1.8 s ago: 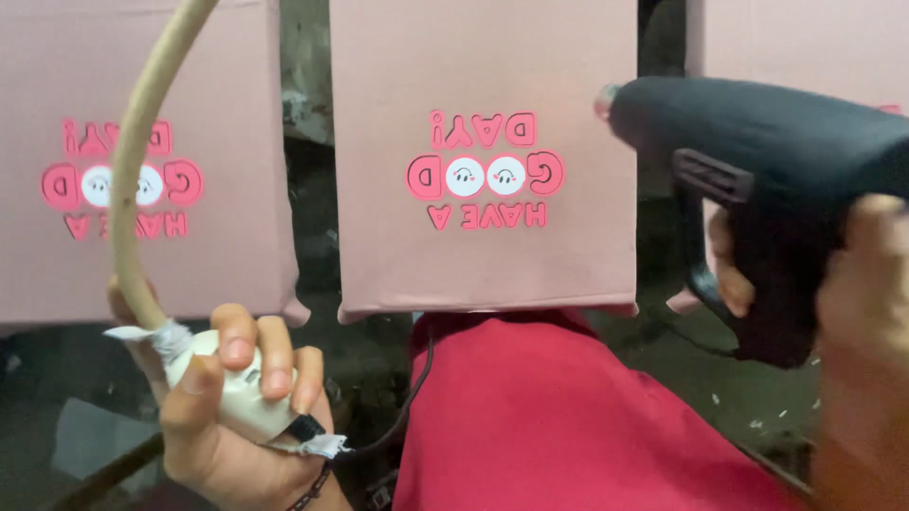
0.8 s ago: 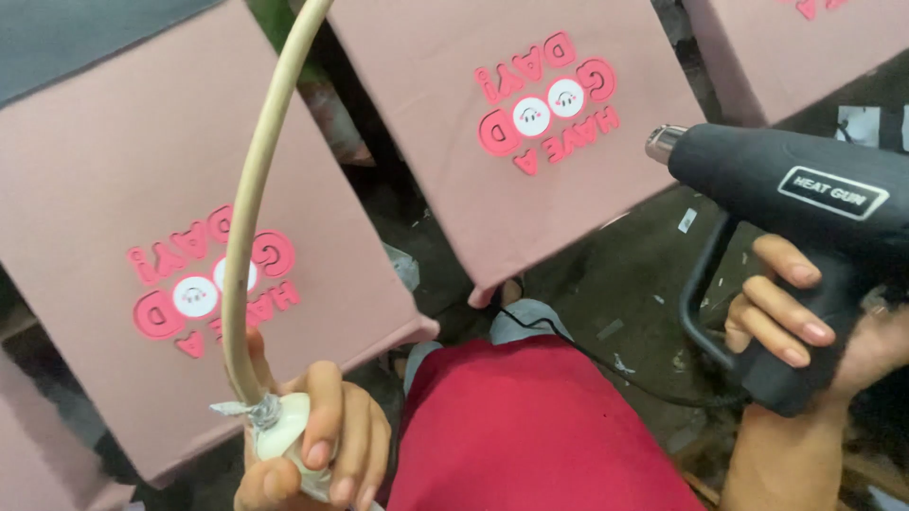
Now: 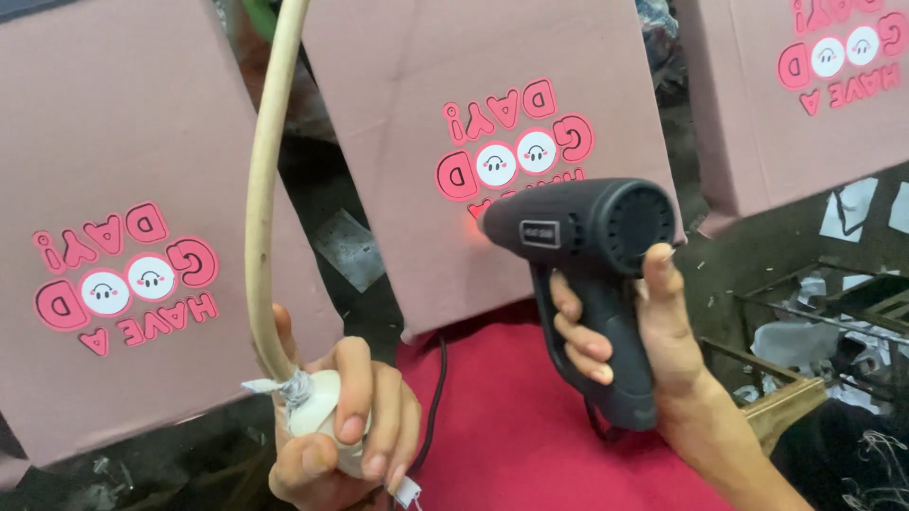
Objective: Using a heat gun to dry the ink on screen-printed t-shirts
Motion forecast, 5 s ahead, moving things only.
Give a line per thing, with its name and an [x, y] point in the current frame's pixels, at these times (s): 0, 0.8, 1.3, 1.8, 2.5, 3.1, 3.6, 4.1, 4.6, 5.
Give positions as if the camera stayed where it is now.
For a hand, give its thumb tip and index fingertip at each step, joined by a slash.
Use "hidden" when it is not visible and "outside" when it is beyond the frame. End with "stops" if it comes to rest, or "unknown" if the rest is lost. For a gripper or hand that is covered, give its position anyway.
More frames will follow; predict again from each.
black heat gun: [589, 258] [586, 267] [705, 199] [552, 234] [590, 230] [653, 238] [701, 213] [630, 215] [636, 201] [649, 168]
white extension socket with thick cream cable: [320, 414] [305, 399] [277, 401] [271, 392] [239, 379] [227, 365] [220, 367] [204, 360] [204, 348] [210, 343]
left hand: [326, 451]/[267, 311] [321, 425]/[260, 295] [289, 425]/[214, 306] [275, 423]/[206, 291] [237, 409]/[165, 277] [209, 391]/[139, 261] [201, 396]/[131, 266] [199, 388]/[101, 256] [194, 373]/[100, 241] [196, 378]/[108, 242]
right hand: [662, 251]/[567, 296] [632, 261]/[568, 323] [787, 171]/[673, 208] [600, 214]/[522, 259] [643, 217]/[555, 248] [718, 232]/[618, 251] [783, 203]/[664, 209] [701, 202]/[592, 234] [710, 182]/[602, 224] [736, 142]/[608, 174]

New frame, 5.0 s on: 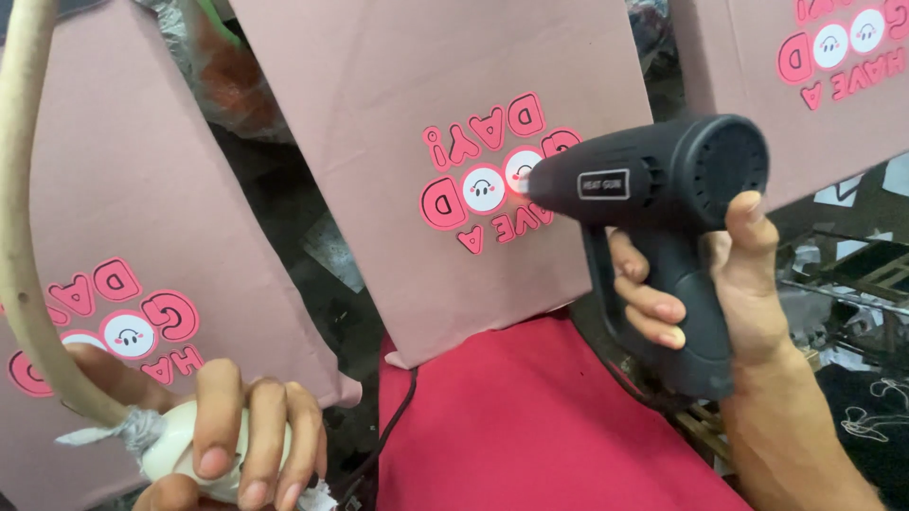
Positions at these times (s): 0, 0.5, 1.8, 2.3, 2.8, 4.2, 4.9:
black heat gun: [656, 210] [684, 180] [720, 155] [652, 176] [596, 205] [532, 216] [525, 236]
white extension socket with thick cream cable: [199, 447] [184, 457] [181, 463] [174, 471] [176, 497] [177, 510] outside
left hand: [188, 484]/[71, 361] [149, 501]/[57, 373] [230, 418]/[241, 474] [99, 474]/[95, 462] outside/[54, 451] outside/[47, 453] outside/[52, 470]
right hand: [754, 194]/[611, 210] [790, 162]/[632, 177] [798, 142]/[657, 163] [758, 150]/[612, 199] [644, 211]/[569, 258] [585, 195]/[505, 237] [550, 242]/[512, 273]

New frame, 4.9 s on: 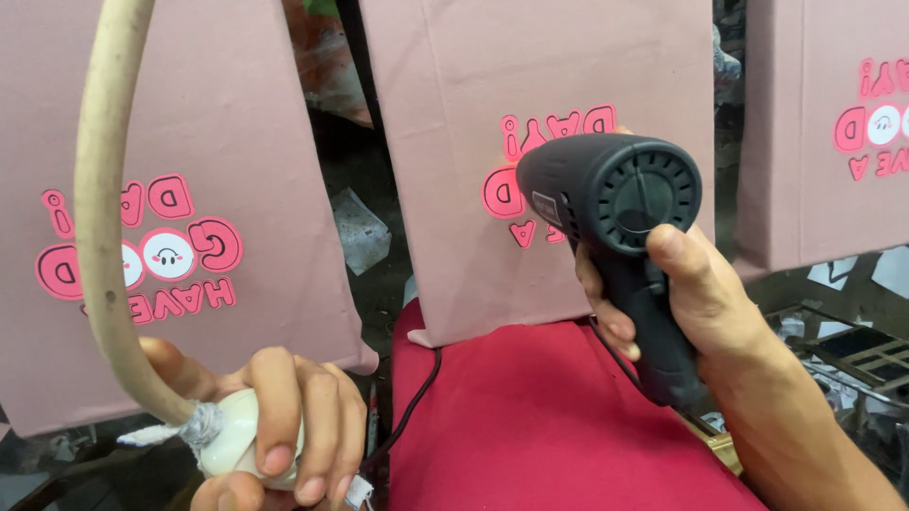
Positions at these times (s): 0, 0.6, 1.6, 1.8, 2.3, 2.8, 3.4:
black heat gun: [618, 227] [638, 260] [625, 162] [639, 155] [800, 133] [621, 168] [785, 121]
white extension socket with thick cream cable: [249, 437] [273, 472] [250, 397] [250, 398] [246, 397] [241, 402] [231, 400]
left hand: [253, 486]/[141, 350] outside/[182, 384] [252, 456]/[154, 304] [257, 449]/[157, 303] [246, 451]/[151, 304] [234, 459]/[141, 315] [211, 461]/[128, 310]
right hand: [659, 232]/[585, 264] [679, 269]/[606, 249] [709, 141]/[579, 193] [725, 135]/[585, 165] outside/[777, 195] [701, 156]/[576, 194] [906, 102]/[744, 130]

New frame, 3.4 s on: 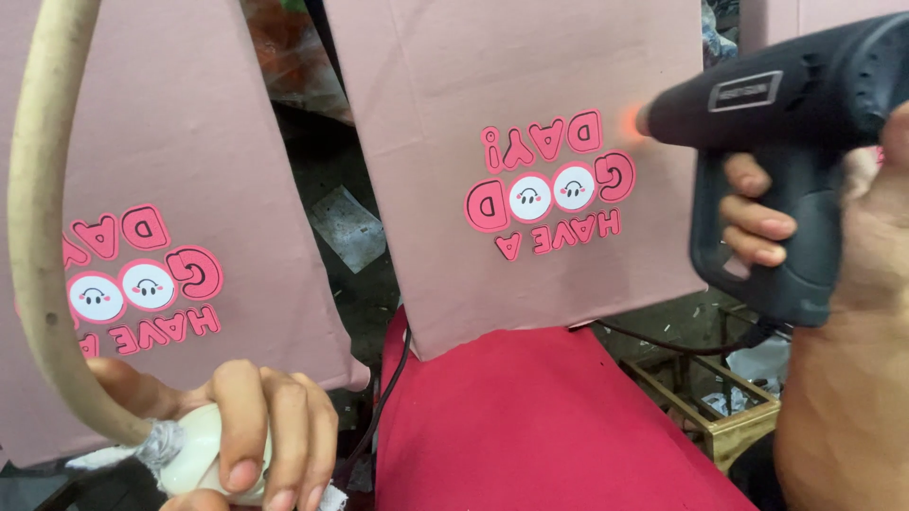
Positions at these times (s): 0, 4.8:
black heat gun: [778, 131] outside
white extension socket with thick cream cable: [206, 454] [762, 419]
left hand: outside/[89, 374] [820, 431]/[830, 454]
right hand: [907, 117]/[736, 137] outside

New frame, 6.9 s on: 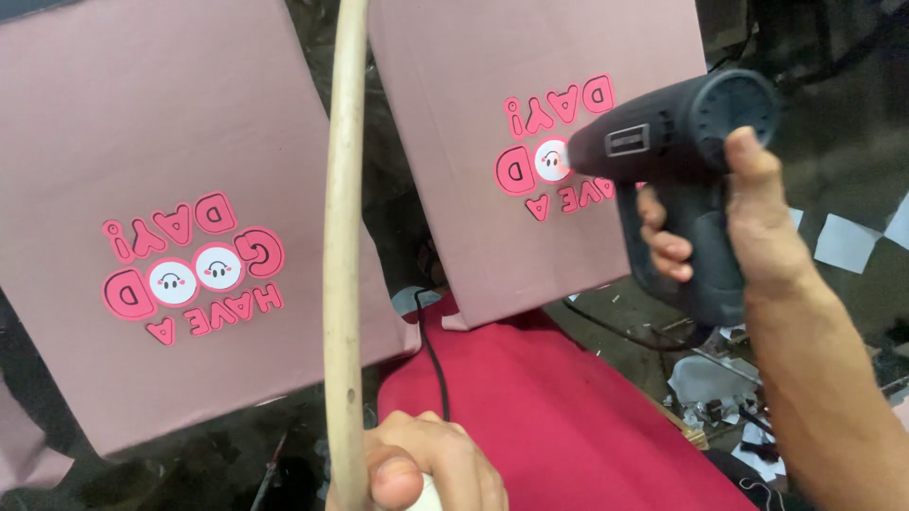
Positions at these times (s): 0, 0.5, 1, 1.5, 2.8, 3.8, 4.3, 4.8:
black heat gun: [682, 163] [772, 116] [599, 171] [634, 126] [774, 119] [815, 111] [834, 93] [804, 28]
white extension socket with thick cream cable: [420, 498] [378, 468] [366, 467] [357, 469] [609, 450] [739, 412] [739, 387] [657, 435]
left hand: [415, 479]/outside [355, 470]/[408, 510] [342, 472]/[376, 501] [335, 473]/[360, 493] [549, 464]/[597, 449] [665, 441]/[730, 408] [660, 418]/[734, 381] [573, 456]/[681, 467]
right hand: [738, 135]/[635, 174] [869, 77]/[719, 110] [647, 144]/[564, 199] [681, 88]/[610, 186] [832, 86]/[733, 161] [898, 76]/[808, 178] [901, 58]/[814, 157] outside/[764, 103]

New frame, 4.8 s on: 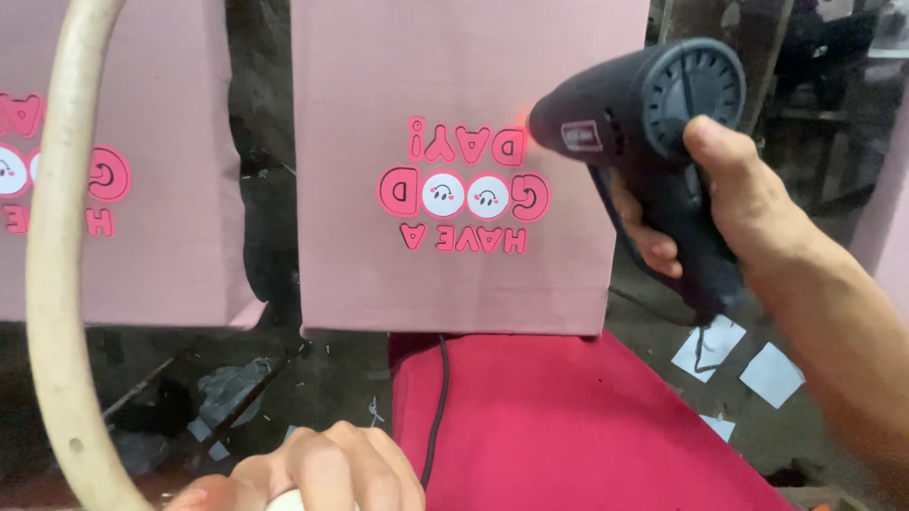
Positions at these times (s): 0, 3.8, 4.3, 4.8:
black heat gun: [650, 145] outside outside outside
white extension socket with thick cream cable: [287, 502] outside outside outside
left hand: [183, 493]/outside outside outside outside
right hand: [692, 134]/[615, 207] outside outside outside

